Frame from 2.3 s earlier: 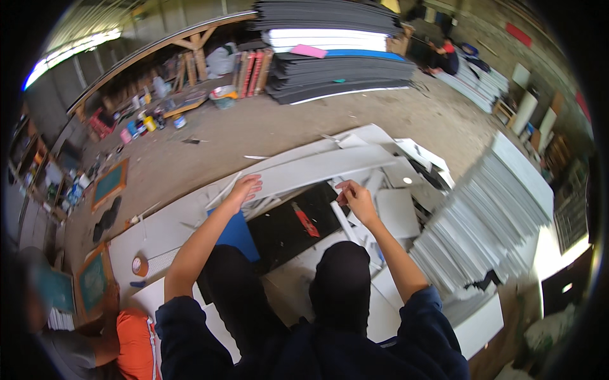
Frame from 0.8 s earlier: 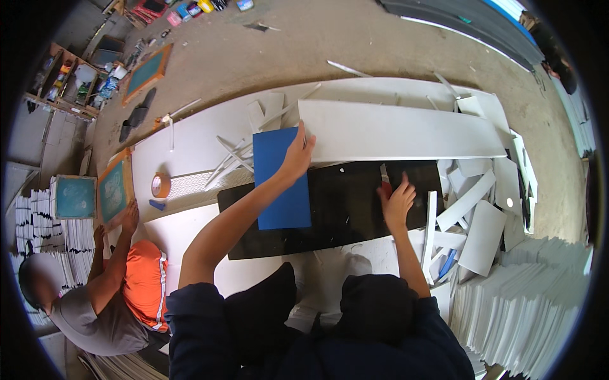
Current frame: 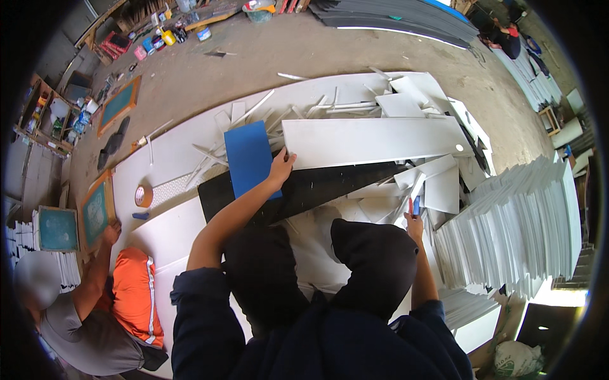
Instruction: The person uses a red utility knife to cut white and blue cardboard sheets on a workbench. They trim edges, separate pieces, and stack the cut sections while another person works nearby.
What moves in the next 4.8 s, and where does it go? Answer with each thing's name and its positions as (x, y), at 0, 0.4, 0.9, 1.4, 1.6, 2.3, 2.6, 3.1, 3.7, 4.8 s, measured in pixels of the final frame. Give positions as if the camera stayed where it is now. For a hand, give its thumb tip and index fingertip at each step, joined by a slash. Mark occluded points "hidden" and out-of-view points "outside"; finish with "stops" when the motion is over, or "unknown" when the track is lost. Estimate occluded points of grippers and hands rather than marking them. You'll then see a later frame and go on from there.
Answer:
long white cardboard sheet: (376, 141) (381, 143) (374, 141) (353, 116) (342, 86) (310, 106) (300, 108) (283, 133) (289, 167) (293, 177)
red utility knife: (411, 206) (361, 164) (319, 169) (363, 152) (372, 133) (399, 106) (424, 109) (414, 155) (389, 165) (366, 162)
left hand: (296, 156)/(291, 148) (292, 170)/(290, 159) (305, 141)/(302, 140) (279, 108)/(286, 114) (273, 95)/(283, 101) (240, 94)/(261, 96) (271, 114)/(268, 106) (301, 151)/(298, 148) (323, 160)/(320, 159) (350, 152)/(346, 148)
right hand: (405, 213)/(410, 216) (361, 175)/(362, 178) (324, 181)/(328, 180) (361, 151)/(364, 155) (367, 128)/(364, 124) (390, 122)/(378, 105) (412, 112)/(409, 115) (406, 147)/(400, 150) (384, 172)/(382, 179) (366, 175)/(372, 175)

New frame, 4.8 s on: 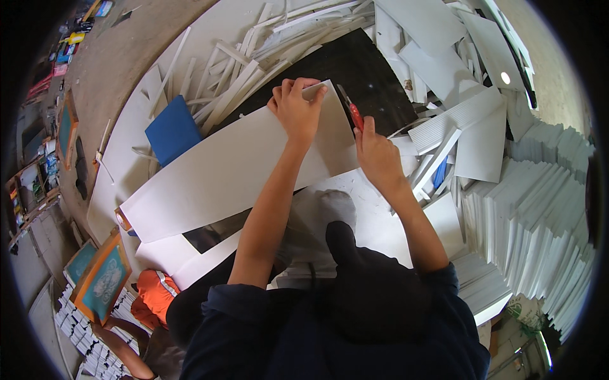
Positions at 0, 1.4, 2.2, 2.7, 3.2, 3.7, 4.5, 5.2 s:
long white cardboard sheet: (243, 169) (238, 165) (235, 169) (26, 131) hidden (137, 12) (320, 45) (320, 45)
blue rectangular sheet: (174, 133) (174, 133) (174, 133) (174, 133) (174, 133) (174, 133) (206, 137) (86, 164)
red utility knife: (354, 114) (342, 102) (390, 108) (390, 189) (390, 189) (390, 189) (370, 117) (360, 191)
left hand: (325, 91)/(316, 86) (324, 86)/(319, 83) (280, 143)/(258, 106) unknown
right hand: (357, 132)/(368, 128) (348, 116)/(357, 111) (385, 119)/(397, 108) (359, 61)/(373, 35) (72, 230)/(113, 196) outside (381, 119)/(392, 95) (166, 139)/(211, 64)

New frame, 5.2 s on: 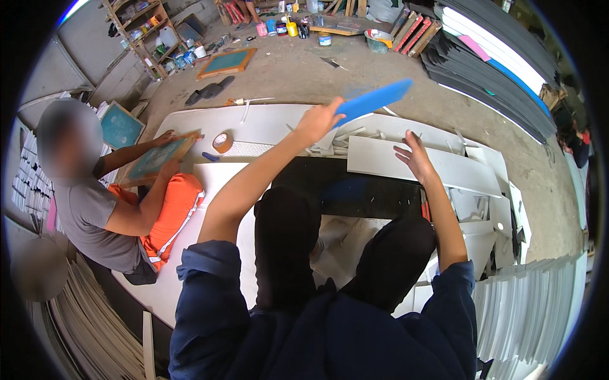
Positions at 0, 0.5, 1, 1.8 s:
long white cardboard sheet: (433, 166) (433, 166) (426, 165) (410, 172)
blue rectangular sheet: (371, 102) (388, 147) (390, 165) (390, 165)
left hand: (344, 117)/(339, 107) (359, 152)/(375, 145) (353, 179)/(349, 149) (325, 177)/(324, 161)
right hand: (410, 131)/(410, 133) (421, 156)/(421, 153) (429, 183)/(441, 194) (419, 204)/(431, 208)

